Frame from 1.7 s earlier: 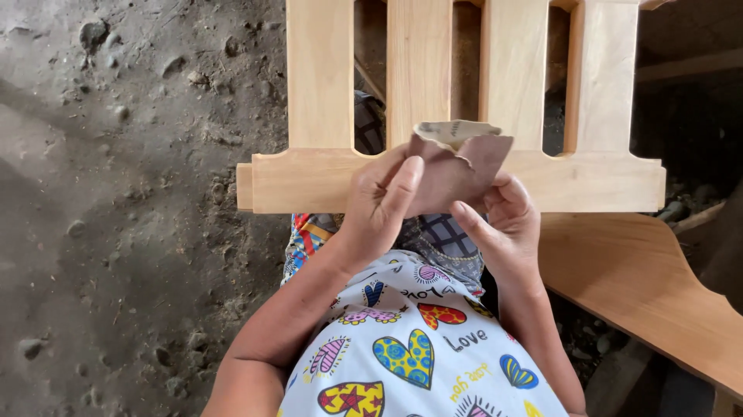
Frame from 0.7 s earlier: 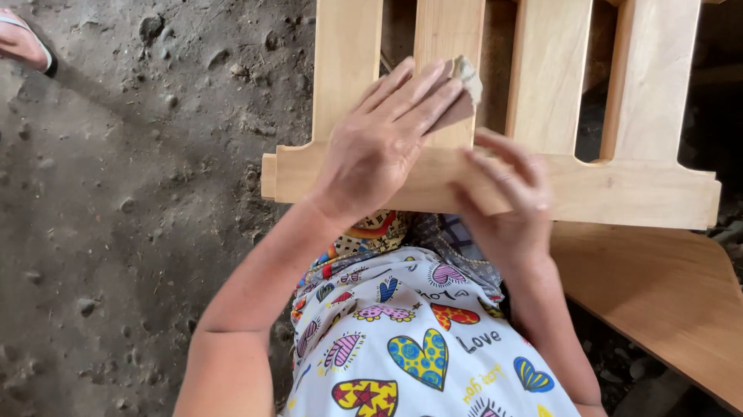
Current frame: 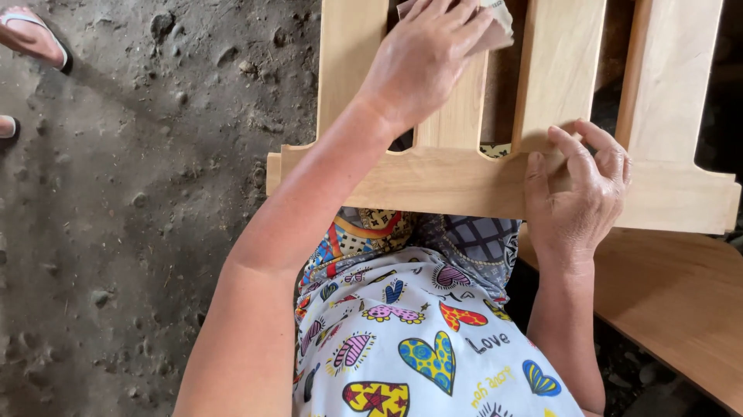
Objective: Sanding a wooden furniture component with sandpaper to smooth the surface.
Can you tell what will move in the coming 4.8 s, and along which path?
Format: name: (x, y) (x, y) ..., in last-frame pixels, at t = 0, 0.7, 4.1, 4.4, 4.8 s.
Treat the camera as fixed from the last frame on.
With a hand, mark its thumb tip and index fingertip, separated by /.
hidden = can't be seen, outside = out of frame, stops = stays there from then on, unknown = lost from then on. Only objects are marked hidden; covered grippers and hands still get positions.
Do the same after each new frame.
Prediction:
folded brown sandpaper: (470, 21) (472, 28) (483, 62) (452, 76) (453, 74)
left hand: (471, 54)/(487, 19) (491, 57)/(485, 46) (479, 71)/(483, 68) (468, 124)/(466, 38) (445, 117)/(467, 59)

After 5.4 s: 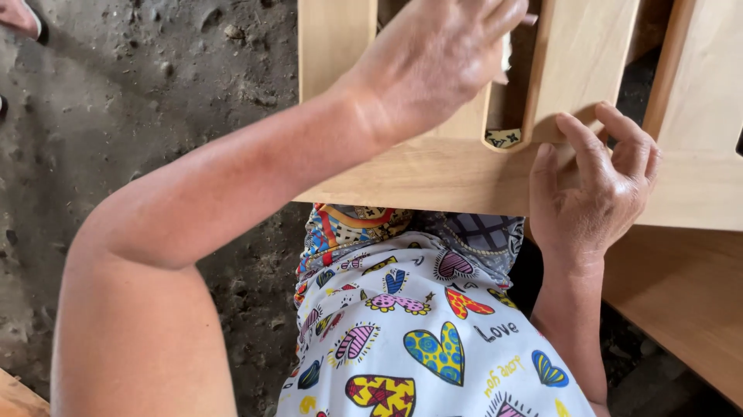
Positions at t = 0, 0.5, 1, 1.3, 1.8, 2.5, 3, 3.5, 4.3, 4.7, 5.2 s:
folded brown sandpaper: (502, 46) (500, 34) (506, 28) (489, 29) (459, 31) (415, 33) (447, 87) outside (493, 20) (429, 56) (434, 88)
slatted light wooden panel: (517, 70) (513, 77) (516, 72) (526, 61) (516, 60) (512, 57) (514, 65) (514, 63) (514, 63) (481, 68) (441, 69)
left hand: (485, 79)/(516, 27) (471, 30)/(468, 34) (470, 34)/(498, 15) (477, 152)/(484, 134) unknown
right hand: (554, 147)/(557, 122) (557, 147)/(559, 124) (561, 147)/(558, 125) (564, 146)/(559, 127) (561, 144)/(560, 121) (561, 147)/(557, 118) (566, 145)/(556, 119) (563, 145)/(559, 117) (550, 145)/(573, 102) (431, 101)/(437, 57) (397, 128)/(412, 61)

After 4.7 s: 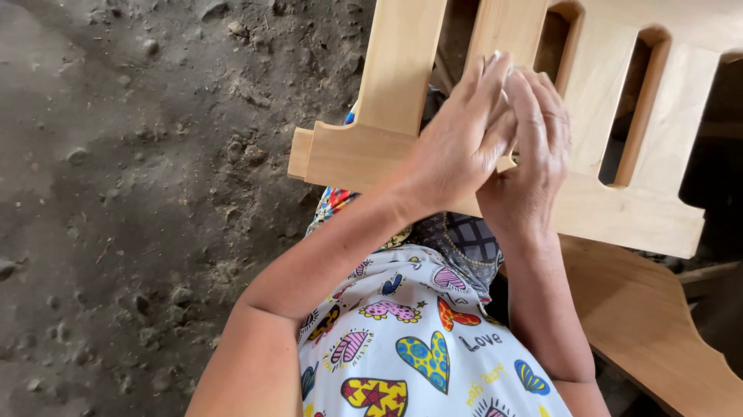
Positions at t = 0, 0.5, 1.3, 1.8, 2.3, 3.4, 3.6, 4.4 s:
folded brown sandpaper: (502, 81) (488, 110) (493, 125) (493, 34) (476, 53) (493, 43) (482, 109) (484, 106)
slatted light wooden panel: (541, 98) (523, 91) (515, 83) (521, 88) (521, 89) (514, 104) (513, 99) (527, 93)
left hand: (516, 115)/(509, 56) (440, 127)/(433, 54) (428, 130)/(430, 72) (426, 137)/(432, 80) (424, 132)/(431, 82) (412, 121)/(421, 72) (416, 124)/(423, 77) (423, 124)/(424, 81)
right hand: (495, 118)/(517, 82) (446, 139)/(471, 85) (464, 151)/(474, 102) (466, 71)/(476, 17) (451, 80)/(453, 53) (465, 63)/(466, 35) (452, 125)/(457, 97) (457, 118)/(462, 94)

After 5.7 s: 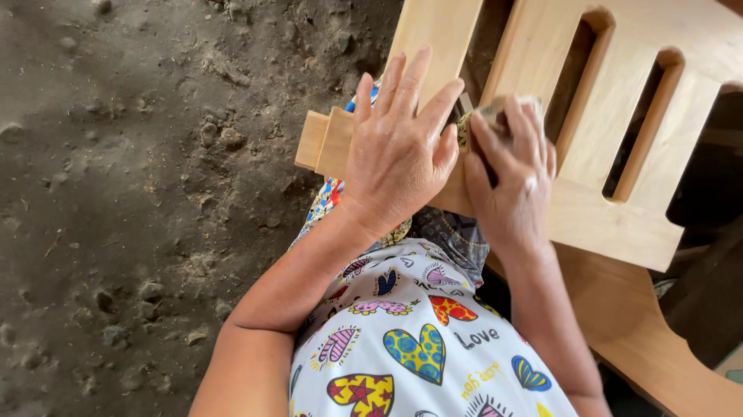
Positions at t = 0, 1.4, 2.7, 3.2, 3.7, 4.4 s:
folded brown sandpaper: (499, 130) (598, 138) (615, 54) (653, 189) (685, 75) (684, 128)
left hand: (447, 127)/(456, 80) (447, 124)/(458, 78) (442, 124)/(450, 76) (446, 126)/(454, 78) (471, 186)/(479, 92) (457, 208)/(461, 150)
right hand: (471, 142)/(472, 113) (569, 150)/(577, 116) (583, 73)/(602, 30) (628, 193)/(641, 163) (659, 90)/(680, 45) (659, 136)/(673, 104)

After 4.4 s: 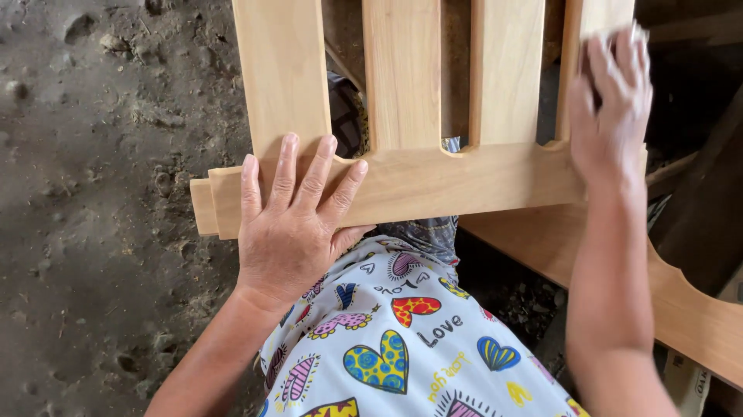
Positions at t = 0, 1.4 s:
folded brown sandpaper: (611, 58) (591, 120)
right hand: (585, 75)/(594, 32) (565, 134)/(571, 94)

